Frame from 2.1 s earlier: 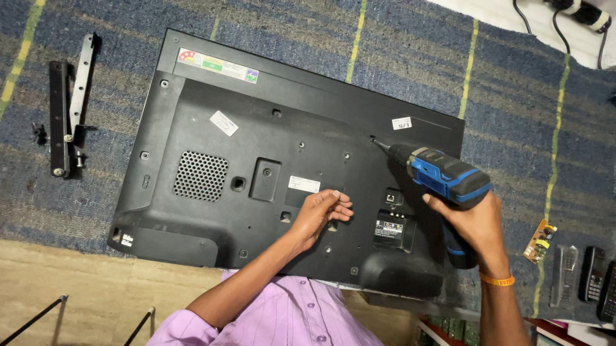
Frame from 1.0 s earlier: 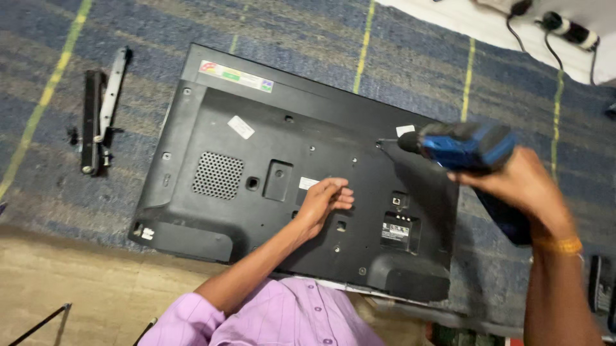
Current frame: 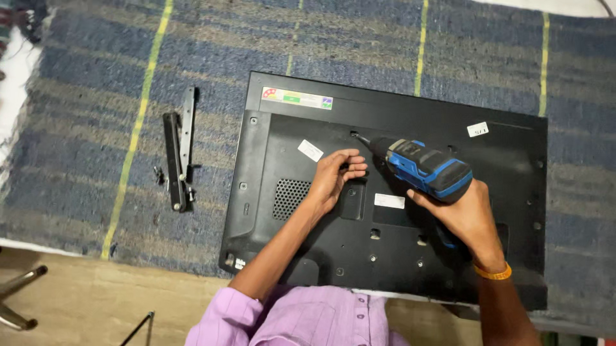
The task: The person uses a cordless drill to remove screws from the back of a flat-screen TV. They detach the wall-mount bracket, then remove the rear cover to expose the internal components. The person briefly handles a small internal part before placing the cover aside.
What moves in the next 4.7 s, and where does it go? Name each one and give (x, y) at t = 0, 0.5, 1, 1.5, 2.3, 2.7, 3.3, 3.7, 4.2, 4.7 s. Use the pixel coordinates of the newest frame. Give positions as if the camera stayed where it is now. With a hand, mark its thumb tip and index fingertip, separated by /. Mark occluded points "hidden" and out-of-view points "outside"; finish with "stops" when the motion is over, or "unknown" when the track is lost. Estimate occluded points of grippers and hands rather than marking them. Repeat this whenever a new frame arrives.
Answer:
blue and black cordless drill: (428, 173) (428, 169) (411, 121) (410, 106) (344, 109) (323, 104) (324, 103) (267, 62) (270, 67) (331, 136)
handful of small black screws: hidden hidden hidden hidden hidden (268, 139) (274, 146) (278, 150) (275, 165) hidden
left hand: (345, 153)/(358, 153) (353, 151)/(363, 145) (375, 170)/(385, 161) (361, 182)/(372, 180) (256, 126)/(272, 129) (265, 128)/(274, 117) (271, 128)/(275, 115) (272, 138)/(282, 127) (268, 154)/(277, 144) (240, 149)/(245, 144)
right hand: (411, 192)/(428, 172) (411, 189)/(429, 170) (421, 153)/(422, 138) (419, 142)/(423, 126) (337, 142)/(341, 109) (322, 136)/(322, 105) (322, 136)/(322, 104) (292, 92)/(278, 67) (298, 97)/(258, 63) (330, 170)/(323, 133)

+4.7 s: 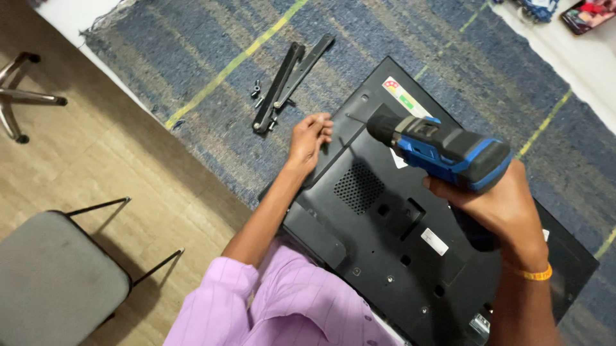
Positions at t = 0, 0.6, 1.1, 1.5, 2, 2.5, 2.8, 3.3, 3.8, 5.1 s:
blue and black cordless drill: (450, 159) (402, 170) (400, 172) (399, 168) (372, 113) (423, 197) (425, 230) (360, 237) (349, 230) (404, 243)
handful of small black screws: hidden hidden hidden hidden (330, 186) (321, 165) (275, 163) (284, 222) (295, 217) (296, 231)
left hand: (324, 117)/(330, 115) (324, 159)/(333, 153) (328, 161)/(336, 151) (329, 161)/(337, 153) (331, 175)/(342, 172) (316, 148)/(330, 150) (268, 148)/(278, 154) (285, 207)/(297, 206) (294, 203)/(305, 198) (288, 212)/(306, 212)
right hand: (429, 186)/(442, 151) (391, 196)/(402, 175) (390, 198)/(397, 165) (393, 195)/(394, 164) (380, 152)/(382, 128) (406, 231)/(409, 172) (395, 255)/(410, 200) (347, 263)/(349, 213) (339, 257)/(336, 206) (392, 280)/(385, 217)

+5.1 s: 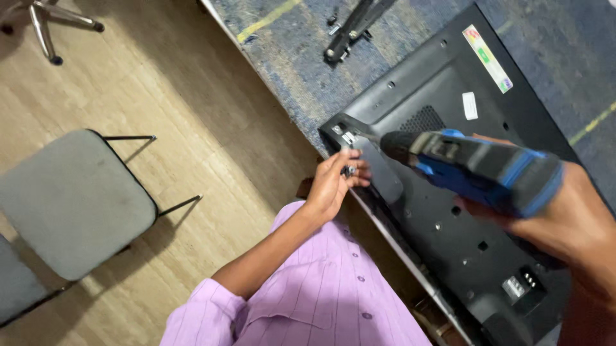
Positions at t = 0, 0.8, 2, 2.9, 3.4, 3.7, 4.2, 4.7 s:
blue and black cordless drill: (486, 177) (498, 310) (494, 228) (520, 322) (497, 295) (505, 308) outside outside
handful of small black screws: (347, 171) (385, 234) (381, 243) (385, 234) (382, 226) (387, 235) (427, 291) (424, 295)
left hand: (344, 150)/(361, 155) (396, 220)/(400, 225) (392, 230)/(401, 231) (397, 218)/(402, 220) (395, 215)/(400, 206) (399, 223)/(408, 222) (444, 284)/(448, 290) (439, 290)/(447, 294)
right hand: (464, 212)/(466, 151) (470, 322)/(495, 285) (498, 267)/(510, 241) (492, 339)/(515, 297) (472, 312)/(494, 275) (482, 325)/(501, 286) outside outside

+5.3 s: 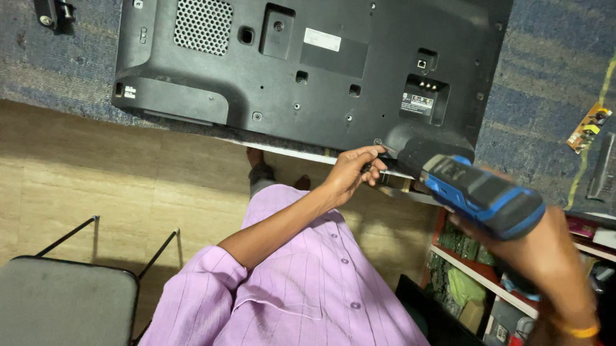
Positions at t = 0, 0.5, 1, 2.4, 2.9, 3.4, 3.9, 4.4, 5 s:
blue and black cordless drill: (479, 197) (480, 140) (514, 193) (528, 252) (523, 236) (569, 199) (598, 247) (608, 181) (563, 159)
handful of small black screws: (367, 168) (368, 177) (368, 158) (430, 199) (435, 200) (433, 204) (453, 172) (447, 138) hidden
left hand: (373, 154)/(384, 151) (373, 163)/(384, 165) (369, 134)/(384, 144) (443, 190)/(451, 193) (446, 190)/(455, 194) (447, 193)/(455, 200) (463, 148)/(469, 166) (457, 122)/(463, 134) (465, 125)/(473, 125)
right hand: (458, 222)/(478, 176) (463, 181)/(462, 133) (491, 229)/(497, 178) (504, 260)/(519, 251) (513, 255)/(524, 225) (542, 218)/(556, 193) (566, 262)/(590, 228) (576, 196)/(591, 179) (540, 176)/(550, 166)

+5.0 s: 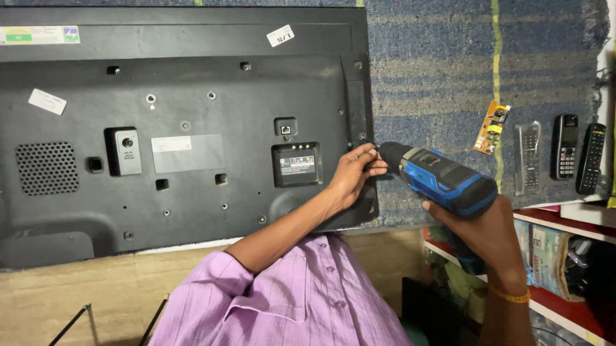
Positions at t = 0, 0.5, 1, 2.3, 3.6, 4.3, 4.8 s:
blue and black cordless drill: (448, 185) (448, 180) (420, 120) (419, 147) (391, 73) (404, 75) (431, 103)
handful of small black screws: hidden hidden hidden (334, 141) (344, 160) (325, 153) (336, 142)
left hand: (373, 152)/(381, 149) (376, 149)/(383, 152) (354, 166)/(366, 167) (335, 125)/(348, 123) (349, 144)/(361, 141) (327, 137)/(340, 135) (340, 126)/(349, 121)
right hand: (429, 208)/(441, 191) (430, 204)/(444, 183) (422, 158)/(433, 127) (402, 174)/(421, 143) (406, 116)/(424, 96) (414, 120)/(422, 96) (423, 145)/(437, 114)

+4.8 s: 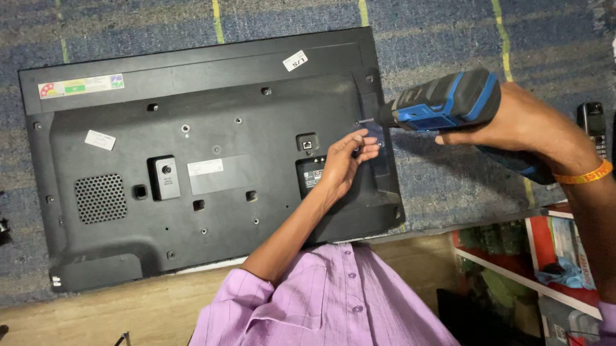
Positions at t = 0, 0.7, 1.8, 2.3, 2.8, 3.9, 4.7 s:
blue and black cordless drill: (448, 106) (451, 120) (444, 129) (424, 76) (472, 106) (512, 107) (467, 100)
handful of small black screws: (356, 153) (360, 149) (361, 150) (365, 171) (355, 146) hidden hidden
left hand: (359, 137)/(367, 132) (363, 137)/(370, 127) (364, 137)/(371, 126) (368, 156)/(380, 154) (350, 127)/(366, 129) (378, 95)/(386, 94) (383, 90)/(386, 87)
right hand: (445, 147)/(455, 116) (445, 158)/(462, 131) (441, 165)/(445, 126) (433, 120)/(437, 97) (463, 146)/(466, 111) (485, 137)/(499, 105) (446, 125)/(456, 104)

